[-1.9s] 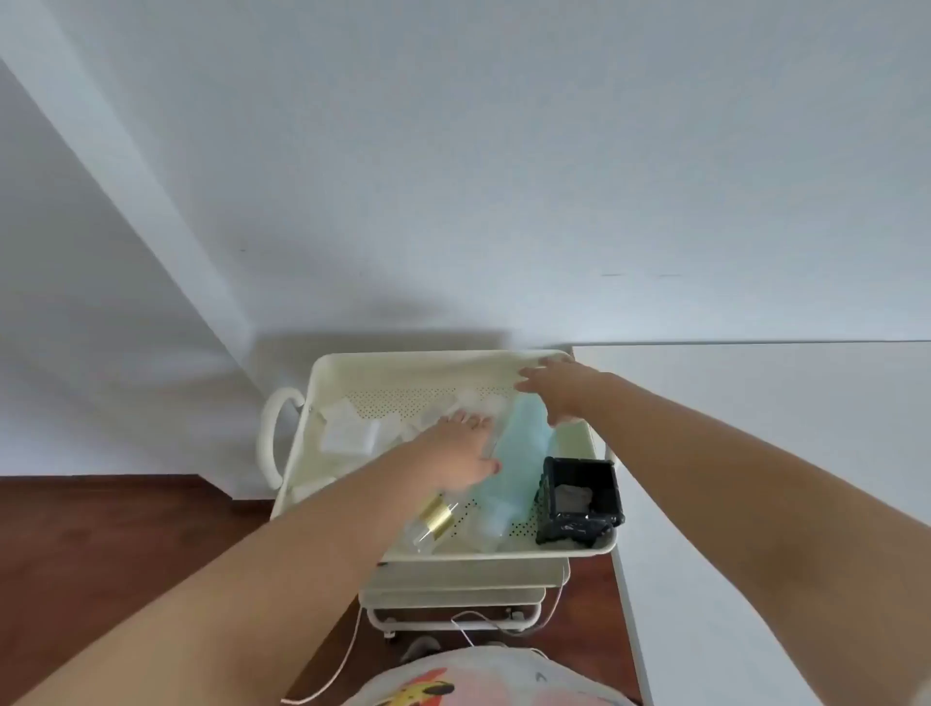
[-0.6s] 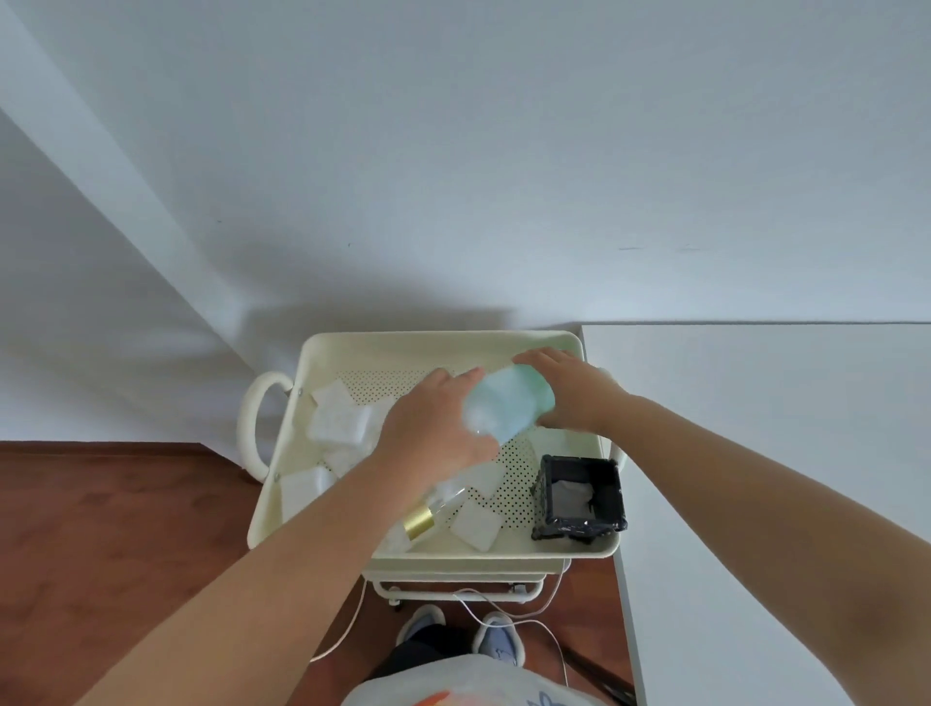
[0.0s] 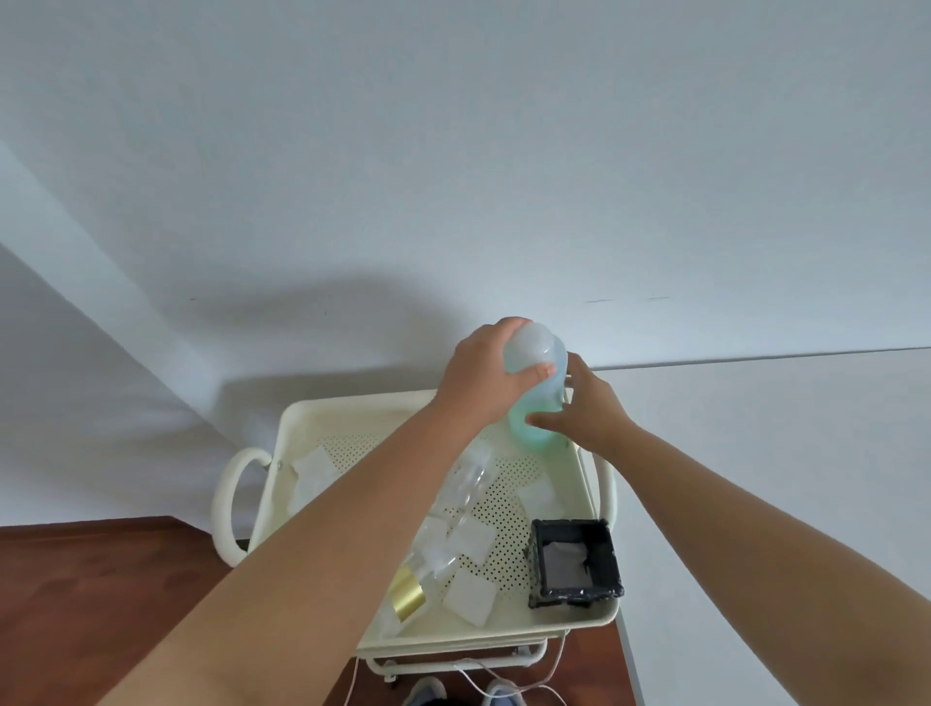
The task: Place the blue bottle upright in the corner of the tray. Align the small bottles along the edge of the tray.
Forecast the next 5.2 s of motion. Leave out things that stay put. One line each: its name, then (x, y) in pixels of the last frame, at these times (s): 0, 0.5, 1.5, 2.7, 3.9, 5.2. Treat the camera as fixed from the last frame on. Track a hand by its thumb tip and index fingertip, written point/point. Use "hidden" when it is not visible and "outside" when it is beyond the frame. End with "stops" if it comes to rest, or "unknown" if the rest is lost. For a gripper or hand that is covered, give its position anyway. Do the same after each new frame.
large blue bottle: (537, 387) (540, 378) (542, 369) stops
small clear bottle: hidden hidden (462, 487) (471, 422) (489, 403) (489, 403)
small clear bottle: hidden hidden (426, 465) (435, 418) (439, 412) (436, 407)
small clear bottle with gold band: (407, 591) (407, 591) (407, 591) (407, 591) (407, 591) (403, 454)
small clear bottle: hidden hidden (395, 535) (395, 535) (395, 535) (338, 428)
left hand: (554, 365)/(529, 327) (564, 347)/(535, 314) (435, 491)/(414, 438) (448, 441)/(432, 393) (434, 438)/(428, 389) (358, 450)/(336, 402)
right hand: (526, 420)/(546, 362) (527, 406)/(552, 352) (449, 458)/(489, 429) (490, 422)/(473, 397) (471, 449)/(457, 417) (408, 462)/(402, 419)

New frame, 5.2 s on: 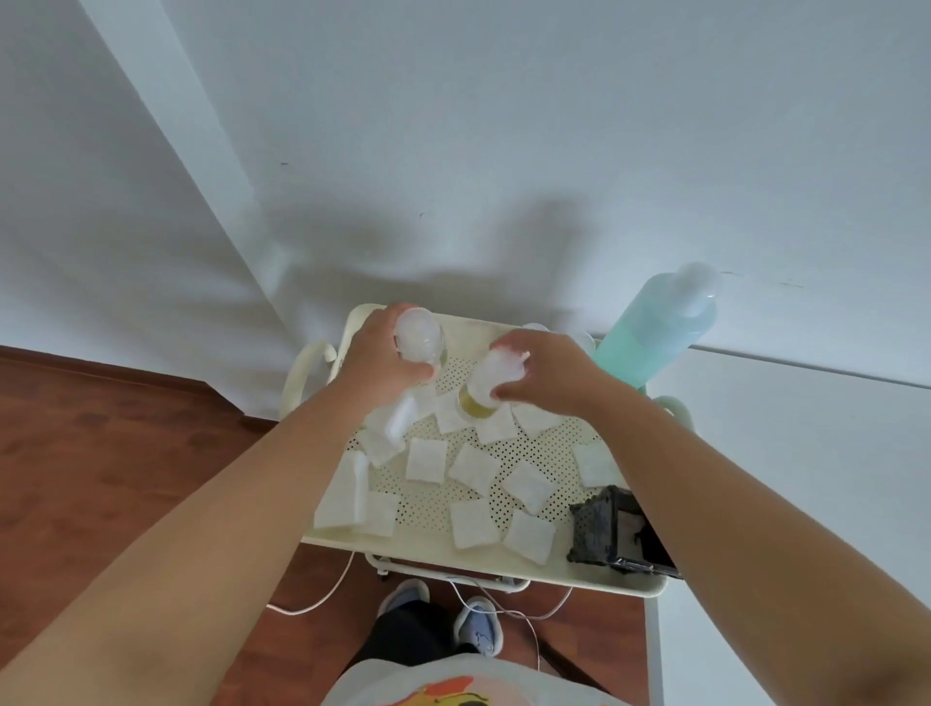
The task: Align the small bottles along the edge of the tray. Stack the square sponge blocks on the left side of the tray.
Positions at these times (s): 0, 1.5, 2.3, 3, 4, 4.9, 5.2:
small clear bottle with gold band: (487, 384) (490, 342) stops
small clear bottle: (419, 341) (446, 341) stops
white rectangular block: (390, 415) (374, 397) (388, 341) (390, 340) (399, 310) (402, 331) (404, 332)
white rectangular block: (343, 491) (343, 491) (354, 436) (365, 386) (362, 320) (371, 329) (376, 330)
left hand: (436, 369)/(421, 313) (325, 405)/(329, 354) (360, 468)/(360, 432) (369, 421)/(353, 375) (347, 344)/(359, 295) (350, 346)/(372, 314) (352, 344)/(375, 303)
right hand: (491, 394)/(490, 347) (383, 423)/(397, 373) (401, 342)/(391, 305) (407, 354)/(388, 306) (408, 328)/(400, 282) (418, 341)/(405, 300) (414, 345)/(405, 307)

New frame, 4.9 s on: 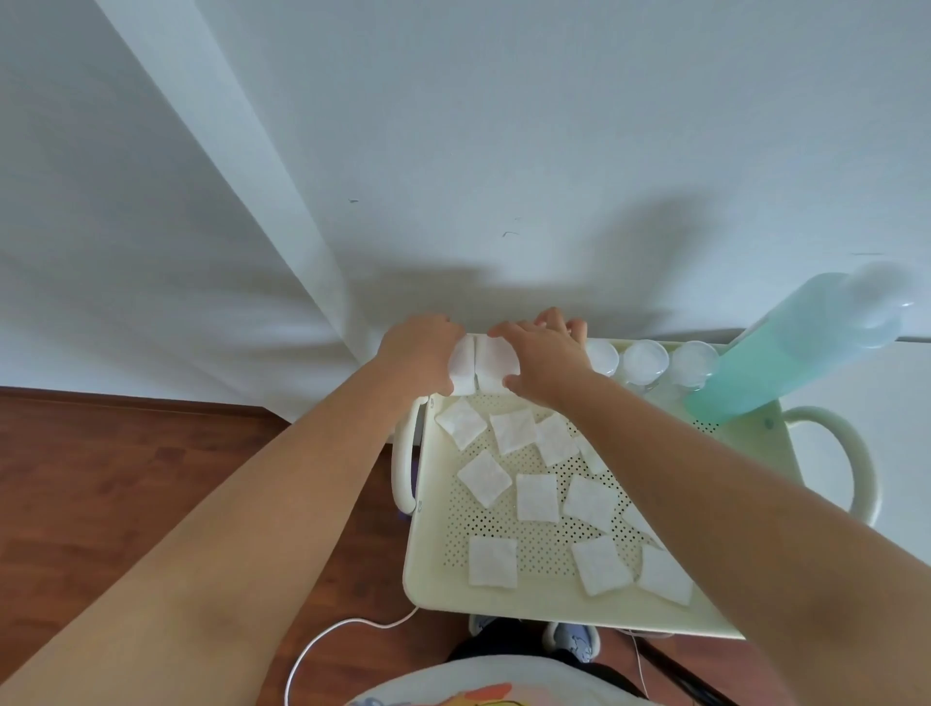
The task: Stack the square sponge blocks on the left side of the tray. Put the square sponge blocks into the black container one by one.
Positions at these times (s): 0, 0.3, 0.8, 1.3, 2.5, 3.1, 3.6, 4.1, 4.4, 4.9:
white square pad: (461, 424) (461, 424) (461, 424) hidden (554, 460) (749, 533) (754, 524) (779, 543) (838, 554) (755, 521)
white square pad: (514, 431) (514, 431) (514, 431) (514, 431) (690, 471) (852, 593) (820, 586) (853, 611) (853, 611) (802, 581)
left hand: (440, 384)/(455, 345) (440, 381)/(458, 333) (446, 381)/(462, 315) (464, 430)/(472, 418) (552, 446)/(554, 438) (712, 516)/(761, 509) (723, 514)/(750, 494) (746, 538)/(776, 515) (811, 547)/(840, 523) (739, 525)/(757, 499)
right hand: (512, 370)/(491, 327) (508, 375)/(491, 334) (501, 389)/(494, 336) (534, 427)/(542, 416) (693, 487)/(716, 464) (877, 577)/(865, 568) (854, 573)/(866, 587) (895, 555)/(894, 564) (882, 562)/(908, 545) (819, 571)/(833, 580)

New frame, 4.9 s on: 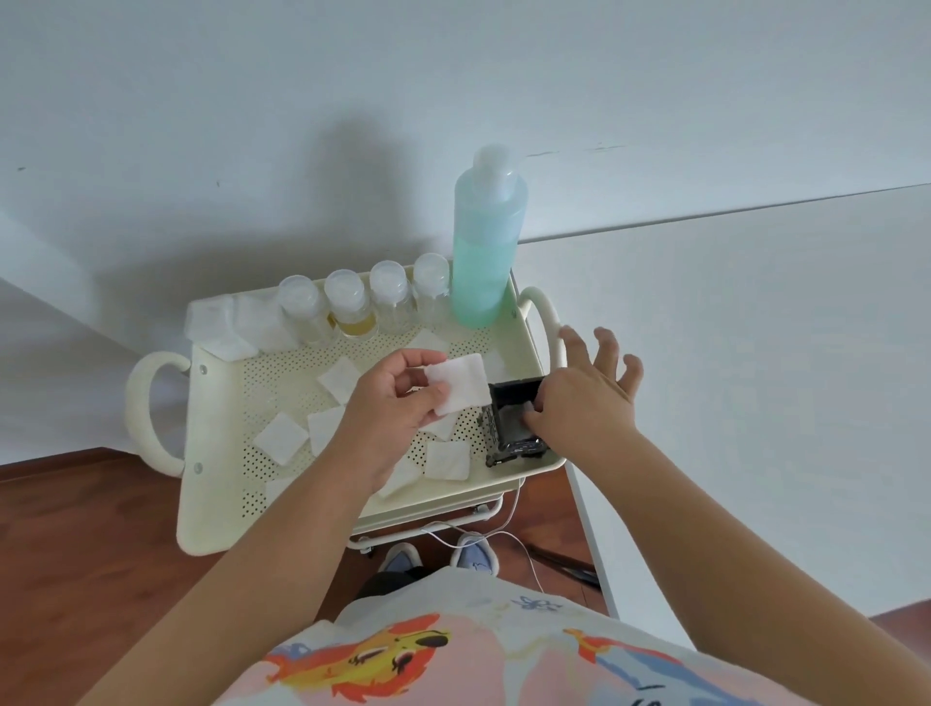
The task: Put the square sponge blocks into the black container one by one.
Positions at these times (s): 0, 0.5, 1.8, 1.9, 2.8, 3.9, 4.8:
white square pad: (458, 383) (461, 397) (513, 420) (513, 421) (527, 416) hidden hidden
white square pad: (447, 460) (447, 460) (447, 460) (447, 460) hidden (523, 414) (525, 425)
white square pad: (400, 476) (400, 476) hidden hidden (394, 475) (440, 419) (435, 434)
left hand: (445, 389)/(447, 362) (447, 402)/(449, 375) (449, 408)/(447, 392) (446, 410)/(447, 394) (386, 476)/(375, 469) (425, 417)/(428, 411) (422, 434)/(428, 427)
right hand: (528, 412)/(542, 416) (521, 409)/(523, 422) (546, 411)/(517, 415) (553, 412)/(526, 419) (449, 440)/(432, 441) (532, 394)/(522, 399) (547, 398)/(532, 426)

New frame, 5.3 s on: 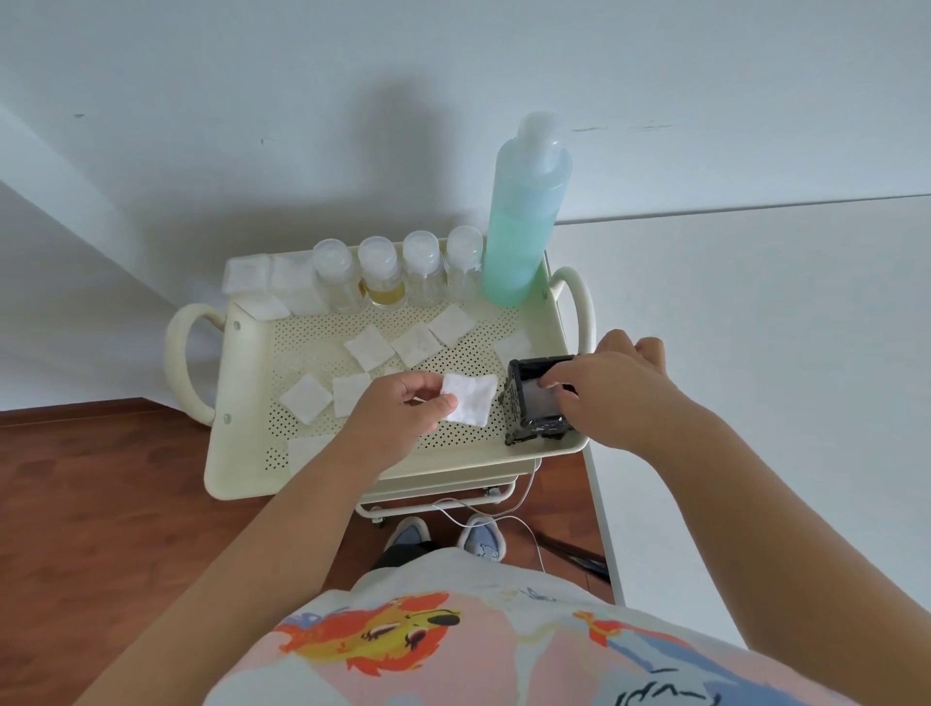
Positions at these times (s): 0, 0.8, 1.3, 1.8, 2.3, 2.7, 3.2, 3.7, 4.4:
white square pad: (468, 399) (539, 396) (544, 391) (537, 402) (545, 394) (545, 394) (545, 394) hidden hidden
white square pad: (514, 348) (514, 348) (514, 348) (514, 348) (514, 348) (508, 340) (499, 328) (542, 388) (539, 394)
white square pad: (455, 390) (455, 390) (455, 390) (455, 390) (455, 390) (466, 393) (447, 363) (476, 355) (496, 350)
left hand: (453, 396)/(460, 390) (435, 355)/(443, 358) (402, 388)/(409, 383) (456, 382)/(460, 376) (456, 387)/(461, 367) (462, 390)/(463, 378) (441, 373)/(434, 348) (458, 367)/(455, 336) (475, 363)/(468, 343)
right hand: (566, 379)/(536, 380) (557, 377)/(540, 376) (567, 331)/(562, 334) (559, 394)/(551, 406) (525, 309)/(500, 320) (522, 352)/(516, 342) (514, 329)/(504, 304) (564, 380)/(549, 371) (560, 370)/(540, 366)

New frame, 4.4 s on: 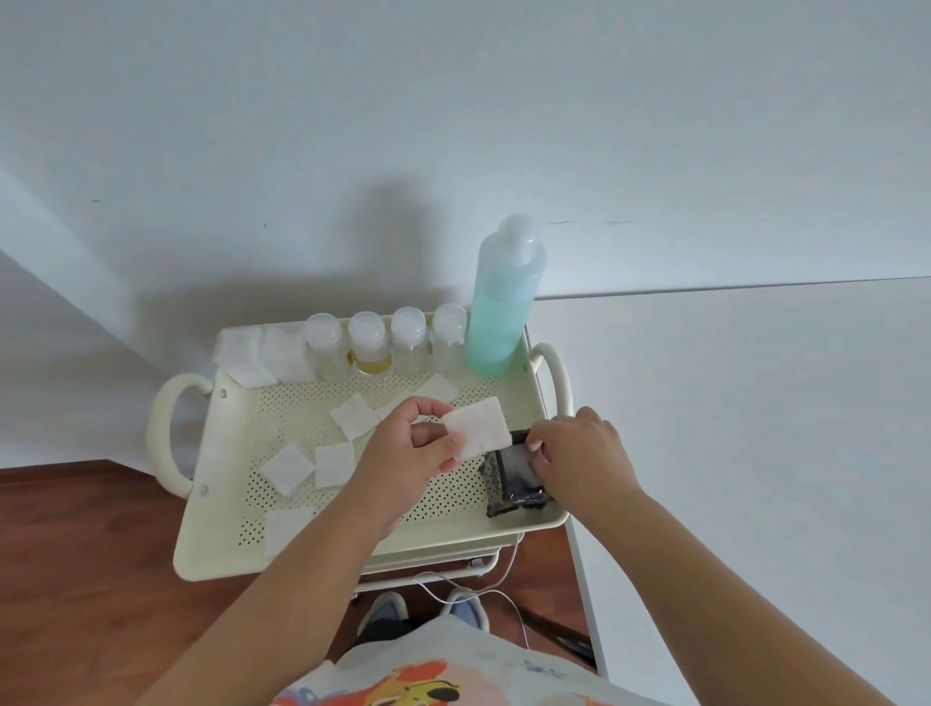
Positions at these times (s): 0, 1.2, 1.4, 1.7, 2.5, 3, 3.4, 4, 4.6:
white square pad: (477, 428) (516, 465) (526, 467) (526, 467) (526, 467) (526, 467) hidden hidden hidden
white square pad: (438, 390) (438, 390) (438, 390) (438, 390) (426, 408) (523, 435) (530, 465) (526, 462) (532, 474)
white square pad: (382, 457) (382, 457) (382, 457) (382, 457) (385, 507) (398, 489) (436, 459) (475, 425) (517, 439)
left hand: (457, 439)/(451, 418) (395, 451)/(397, 439) (366, 458)/(368, 446) (371, 475)/(381, 449) (374, 503)/(374, 497) (389, 488)/(391, 482) (440, 451)/(432, 430) (453, 418)/(447, 406) (492, 435)/(489, 418)
right hand: (538, 446)/(520, 441) (537, 450)/(533, 447) (512, 409)/(519, 417) (437, 399)/(425, 383) (435, 416)/(431, 403) (526, 424)/(516, 419) (536, 458)/(523, 444) (540, 452)/(539, 433) (558, 430)/(552, 415)

